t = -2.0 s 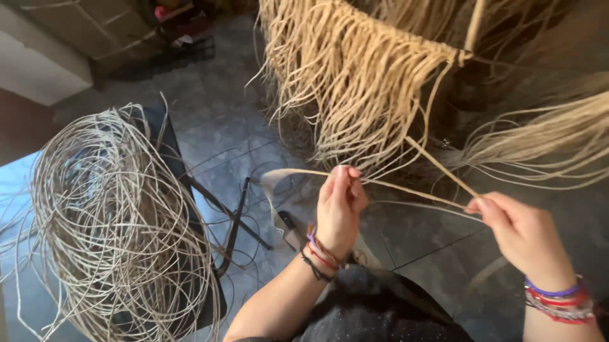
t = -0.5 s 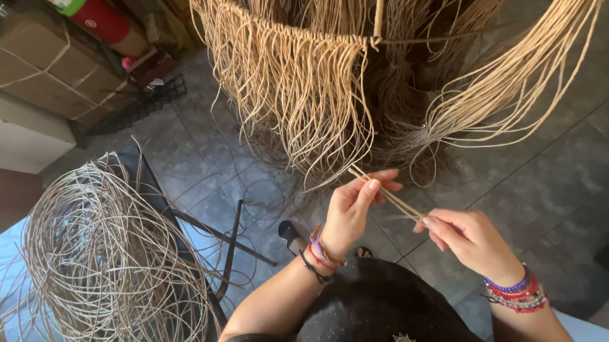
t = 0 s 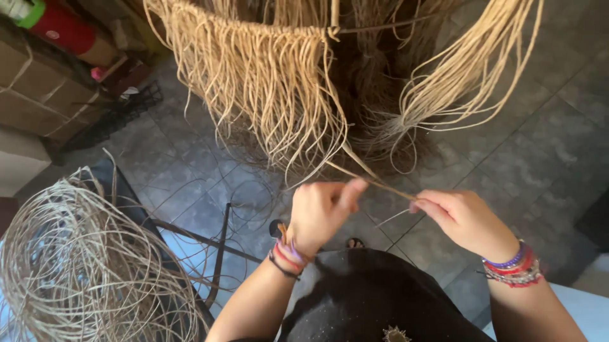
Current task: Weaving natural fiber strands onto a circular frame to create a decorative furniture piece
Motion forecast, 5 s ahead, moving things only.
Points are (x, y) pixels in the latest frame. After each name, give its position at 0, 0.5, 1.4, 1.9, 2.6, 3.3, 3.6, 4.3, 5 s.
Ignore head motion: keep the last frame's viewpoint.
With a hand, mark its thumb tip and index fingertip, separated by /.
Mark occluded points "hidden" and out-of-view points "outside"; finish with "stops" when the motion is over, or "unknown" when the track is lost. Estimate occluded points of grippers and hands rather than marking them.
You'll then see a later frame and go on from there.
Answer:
single tan fiber strand: (392, 190) (409, 177) (402, 188) (386, 171) (344, 144) (335, 104) (341, 95) (332, 47) (340, 56)
left hand: (363, 183)/(353, 214) (331, 184)/(337, 181) (385, 200)/(385, 197) (380, 180)/(371, 181) (311, 155)/(300, 163) (303, 98)/(306, 98) (303, 96)/(312, 89) (358, 91)/(343, 68) (346, 86)/(352, 91)
right hand: (422, 205)/(414, 213) (473, 191)/(471, 201) (410, 190)/(413, 196) (398, 172)/(385, 165) (376, 141)/(379, 152) (368, 120)/(374, 122) (378, 104)/(372, 97) (336, 30)/(336, 34) (346, 63)/(338, 15)

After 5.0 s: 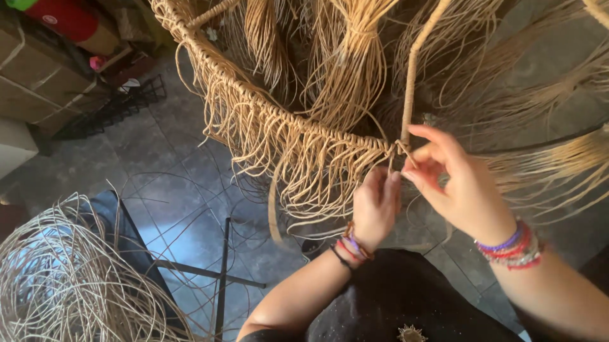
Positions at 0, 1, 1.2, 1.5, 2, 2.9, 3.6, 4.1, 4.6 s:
single tan fiber strand: (398, 152) (410, 159) (401, 171) (404, 173) (406, 173) (400, 164) (396, 174) (398, 171) (403, 167)
left hand: (396, 177)/(400, 180) (413, 144)/(400, 138) (395, 136)/(387, 123) (395, 185)/(402, 170) (386, 161)/(411, 139) (387, 151)/(397, 144) (338, 163)/(344, 153) (381, 169)/(394, 154) (400, 185)/(398, 159)
right hand: (410, 173)/(411, 124) (418, 168)/(411, 163) (406, 174)/(402, 171) (405, 177)/(396, 178) (406, 174)/(392, 172) (403, 178)/(395, 176) (399, 188)/(386, 181) (402, 183)/(389, 174) (408, 179)/(392, 173)

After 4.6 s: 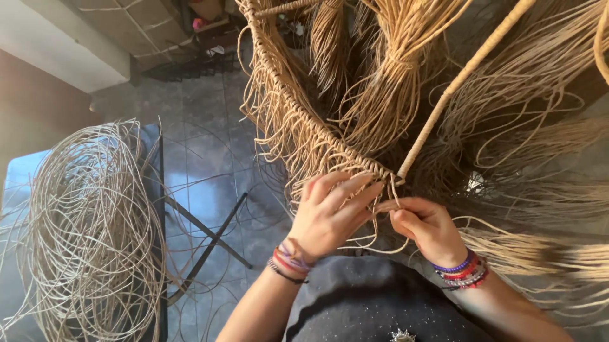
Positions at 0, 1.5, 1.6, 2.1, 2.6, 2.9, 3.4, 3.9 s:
single tan fiber strand: (392, 199) (385, 192) (380, 199) (397, 193) (388, 199) (382, 206) (383, 209) (386, 229)
circular frame with fiber fringe: (423, 90) (423, 90) (423, 90) (430, 100) (424, 101) (427, 103) (431, 105) (435, 102)
left hand: (378, 212)/(383, 187) (324, 166)/(354, 188) (322, 196)/(351, 221) (373, 205)/(383, 235) (354, 197)/(361, 232) (322, 181)/(329, 211) (346, 214)/(346, 242) (348, 222)/(370, 254)
right hand: (397, 215)/(384, 203) (402, 216)/(383, 214) (395, 208)/(384, 218) (414, 197)/(414, 205) (399, 193)/(400, 192) (409, 183)/(402, 191) (403, 189)/(399, 199) (393, 215)/(381, 222)

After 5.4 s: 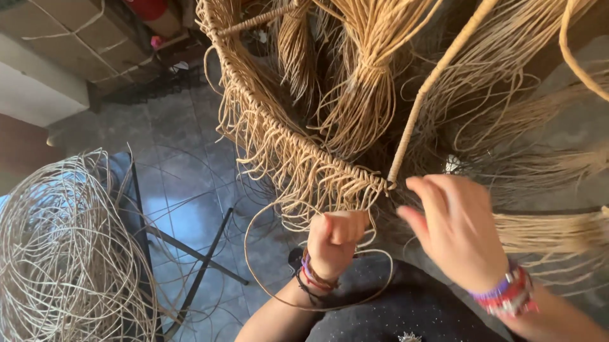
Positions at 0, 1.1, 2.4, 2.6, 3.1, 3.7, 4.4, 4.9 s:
single tan fiber strand: (369, 209) (358, 216) hidden hidden hidden hidden hidden hidden
circular frame with fiber fringe: (404, 90) (398, 97) (517, 82) (517, 82) (537, 67) (510, 43) (448, 51) (448, 51)
tied bundle of long tan fibers: (557, 233) (557, 233) outside outside outside outside outside outside
left hand: (327, 219)/(334, 246) (345, 222)/(368, 219) outside/(578, 200) outside (512, 200)/(528, 215) (533, 201)/(548, 212) (511, 134)/(559, 97) (536, 141)/(553, 129)
right hand: (399, 211)/(413, 184) (373, 181)/(376, 178) (498, 253)/(544, 197) (509, 240)/(555, 207) (570, 288)/(608, 261) (580, 135)/(537, 90) (535, 180)/(529, 143) (552, 303)/(524, 289)

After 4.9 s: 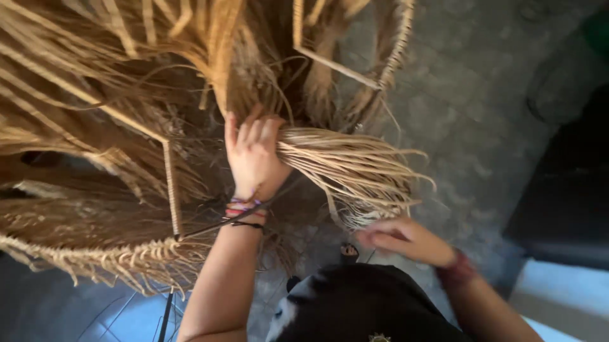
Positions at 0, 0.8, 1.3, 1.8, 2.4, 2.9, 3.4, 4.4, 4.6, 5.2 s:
tied bundle of long tan fibers: (319, 154) (393, 144) (353, 59) (300, 108) (349, 117) (353, 99) (352, 98) (337, 105) (330, 102) (329, 110)
left hand: (285, 136)/(286, 124) (294, 164)/(293, 127) (288, 171)/(291, 142) (253, 180)/(252, 163) (316, 177)/(307, 154) (338, 165)/(299, 111) (310, 160)/(325, 151) (329, 174)/(318, 165) (309, 188)/(293, 195) (341, 177)/(302, 142)
right hand: (372, 240)/(358, 238) (499, 119)/(487, 103) (334, 79)/(370, 17) (265, 165)/(299, 155) (357, 152)/(357, 156) (402, 77)/(391, 91) (361, 117)/(379, 97) (358, 130)/(348, 115) (355, 125)/(355, 119) (362, 127)/(356, 115)

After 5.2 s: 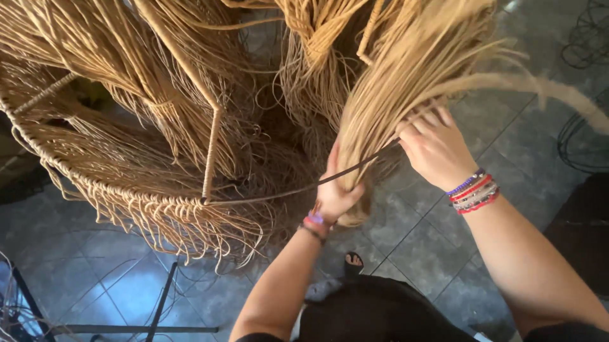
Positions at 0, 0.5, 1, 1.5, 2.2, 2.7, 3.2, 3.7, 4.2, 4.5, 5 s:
circular frame with fiber fringe: (243, 90) (255, 93) (282, 93) (278, 93) (227, 103) (17, 295) stops
tied bundle of long tan fibers: (371, 119) (323, 95) (284, 109) (284, 109) (284, 109) (284, 109) hidden hidden hidden hidden hidden
left hand: (367, 186)/(338, 142) (335, 214)/(323, 188) (333, 190)/(321, 188) (242, 194)/(229, 194) (185, 192)/(181, 183) (99, 252)/(90, 234) outside outside outside outside outside
right hand: (402, 141)/(399, 127) (390, 152)/(395, 136) (369, 170)/(392, 159) (283, 191)/(308, 182) (217, 202)/(221, 181) (133, 265)/(116, 230) outside outside outside outside (33, 326)/(20, 324)

